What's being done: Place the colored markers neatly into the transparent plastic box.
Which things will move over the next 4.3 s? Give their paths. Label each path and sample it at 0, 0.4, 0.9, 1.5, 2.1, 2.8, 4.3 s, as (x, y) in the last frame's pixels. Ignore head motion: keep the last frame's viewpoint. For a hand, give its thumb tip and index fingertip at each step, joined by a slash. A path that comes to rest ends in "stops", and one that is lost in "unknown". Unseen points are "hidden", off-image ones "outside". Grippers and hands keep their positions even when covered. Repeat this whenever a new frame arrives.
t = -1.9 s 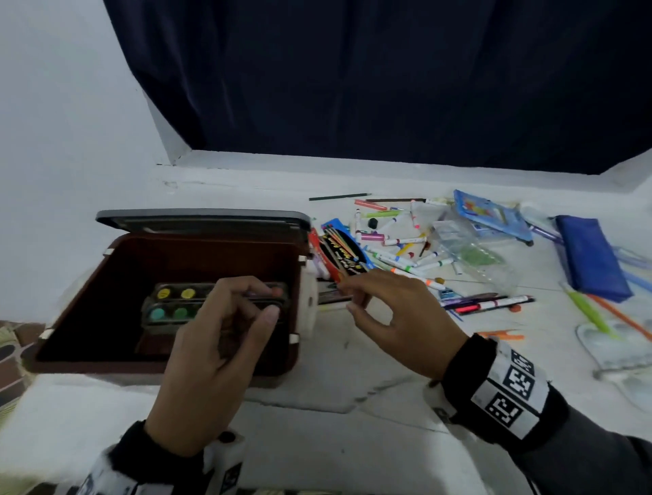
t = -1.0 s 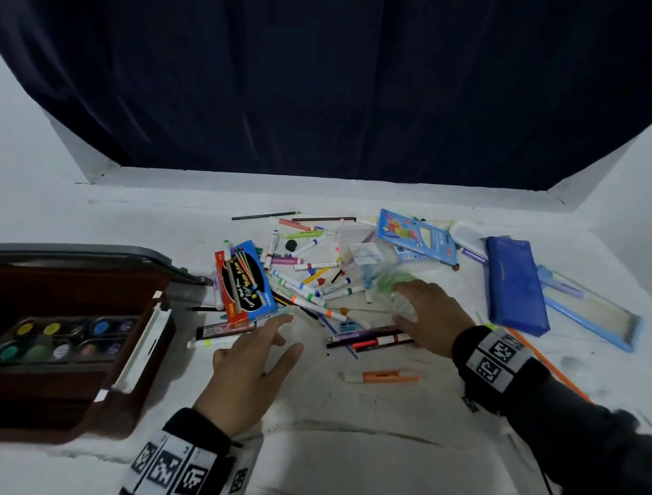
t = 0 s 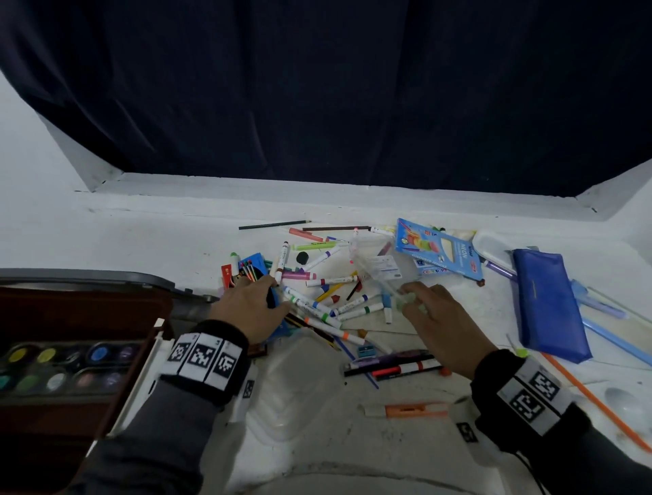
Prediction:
red and blue water colour box: (248, 276) (250, 272) (279, 242) (400, 408) outside (287, 486) outside
transparent slotted marker tray: (385, 281) (395, 302) (408, 316) (519, 397) (464, 463) (428, 469) (411, 432)
white marker with orange cap: hidden hidden hidden hidden (464, 374) (464, 374) (453, 391)
left hand: (290, 303)/(276, 285) (294, 307)/(268, 279) (275, 286)/(272, 251) (377, 446)/(411, 426) outside/(366, 494) outside/(292, 448) outside/(367, 452)
right hand: (405, 304)/(398, 293) (416, 316)/(406, 305) (437, 341)/(432, 310) (559, 420)/(540, 406) outside outside/(410, 472) (451, 417)/(444, 398)

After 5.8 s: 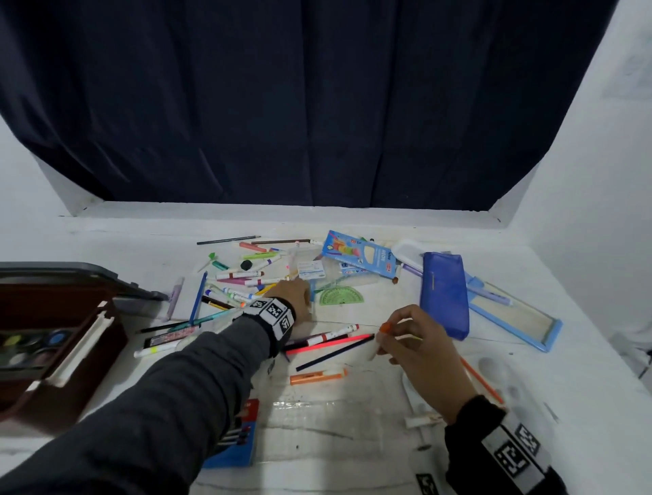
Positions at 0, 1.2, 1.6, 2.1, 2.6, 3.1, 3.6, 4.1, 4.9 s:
white marker with orange cap: (379, 340) (288, 412) (283, 419) (279, 424) (282, 429) stops
white marker with red cap: hidden hidden hidden hidden hidden hidden hidden (268, 297) (343, 311)
left hand: (309, 313)/(308, 302) (280, 439)/(256, 435) (269, 444)/(272, 409) (271, 446)/(271, 404) (251, 428)/(262, 413) (229, 348)/(225, 344) (219, 285)/(224, 282) (216, 293)/(221, 287) (207, 265)/(208, 250)
right hand: (379, 333)/(388, 330) (282, 407)/(286, 403) (271, 437)/(279, 409) (266, 442)/(271, 423) (265, 447)/(272, 420) (270, 373)/(275, 375) (275, 284)/(267, 289) (273, 288)/(268, 289) (331, 302)/(327, 291)

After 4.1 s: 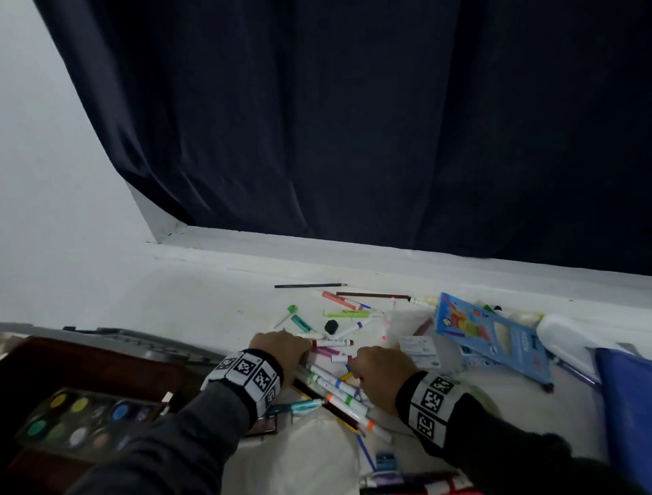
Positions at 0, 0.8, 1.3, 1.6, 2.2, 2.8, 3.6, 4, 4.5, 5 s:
white marker with purple cap: hidden (318, 365) outside outside outside outside outside stops
white marker with red cap: (351, 365) (485, 460) outside outside outside outside outside stops
left hand: (296, 370)/(301, 360) (306, 397)/(309, 374) outside outside outside outside outside (334, 376)/(331, 371) (349, 367)/(330, 370) (346, 366)/(334, 359)
right hand: (368, 373)/(359, 370) (503, 487)/(500, 470) outside outside outside outside outside (429, 413)/(420, 394) (422, 379)/(413, 347) (426, 349)/(418, 339)

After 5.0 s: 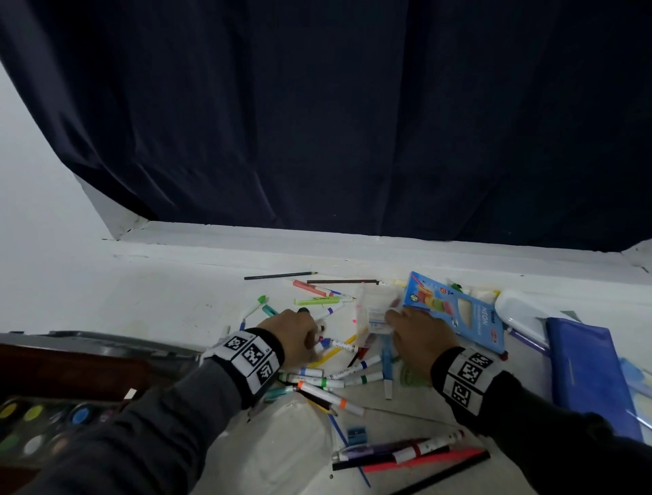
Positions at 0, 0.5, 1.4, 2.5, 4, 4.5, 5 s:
white marker with blue cap: (336, 345) (218, 328) outside outside hidden hidden hidden
white marker with brown cap: hidden hidden hidden (495, 350) (495, 350) (491, 348) (589, 326)
dark blue pencil case: (592, 380) (592, 380) (592, 380) (592, 380) (592, 396) (602, 403) (602, 403)
left hand: (318, 350)/(305, 345) (219, 335)/(227, 308) outside/(324, 477) outside outside/(492, 480) (490, 481)/(481, 458) (496, 300)/(494, 292)
right hand: (393, 329)/(386, 320) (319, 371)/(316, 353) (374, 451)/(372, 421) outside (578, 396)/(563, 385) (520, 350)/(500, 351) (586, 321)/(593, 323)

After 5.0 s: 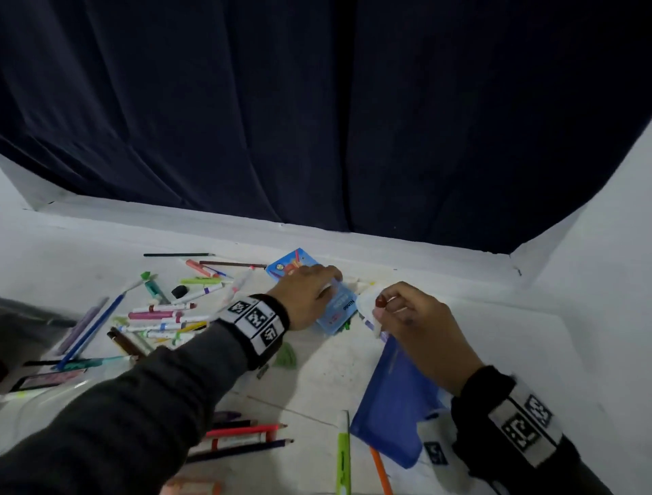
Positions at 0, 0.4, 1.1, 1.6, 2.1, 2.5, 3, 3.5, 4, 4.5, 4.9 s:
white marker with brown cap: (379, 314) (419, 302) (407, 303) outside outside outside outside outside stops
white marker with golden yellow cap: hidden (358, 277) (331, 256) outside outside outside outside outside stops
light blue neon pencil box: (316, 293) (314, 306) (314, 306) (314, 306) (314, 306) (314, 306) (314, 306) (314, 306) (314, 306) (307, 334) (302, 375)
white plastic lid: (371, 304) (371, 304) (371, 304) (371, 304) (371, 304) (371, 304) (371, 304) (371, 304) (371, 304) (377, 306) (377, 323)
left hand: (332, 287)/(340, 280) (351, 279)/(345, 280) (323, 262)/(323, 263) outside outside outside outside outside (296, 346)/(301, 309) (304, 351)/(307, 343) (304, 324)/(294, 339)
right hand: (376, 310)/(380, 312) (417, 297)/(419, 297) (412, 298)/(407, 298) (244, 489)/(239, 479) outside outside outside outside (358, 360)/(361, 357) (373, 333)/(383, 287) (364, 346)/(374, 307)

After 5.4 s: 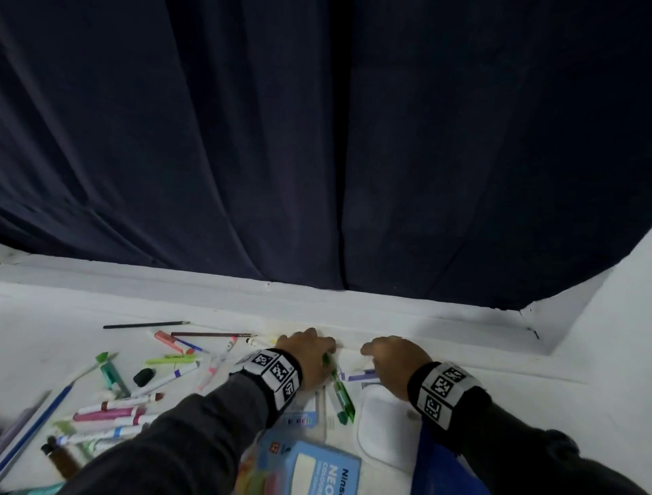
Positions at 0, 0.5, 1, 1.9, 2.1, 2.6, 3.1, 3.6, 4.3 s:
white marker with black cap: hidden (340, 355) (339, 365) (228, 422) outside outside outside outside outside
white marker with yellow cap: (357, 357) (362, 353) (376, 367) outside outside outside outside outside outside
left hand: (334, 363)/(334, 349) (343, 352)/(341, 342) (341, 386)/(338, 357) (233, 419)/(234, 393) outside outside outside outside outside
right hand: (377, 360)/(364, 351) (380, 355)/(372, 349) (383, 369)/(377, 364) outside/(378, 474) outside outside outside outside outside

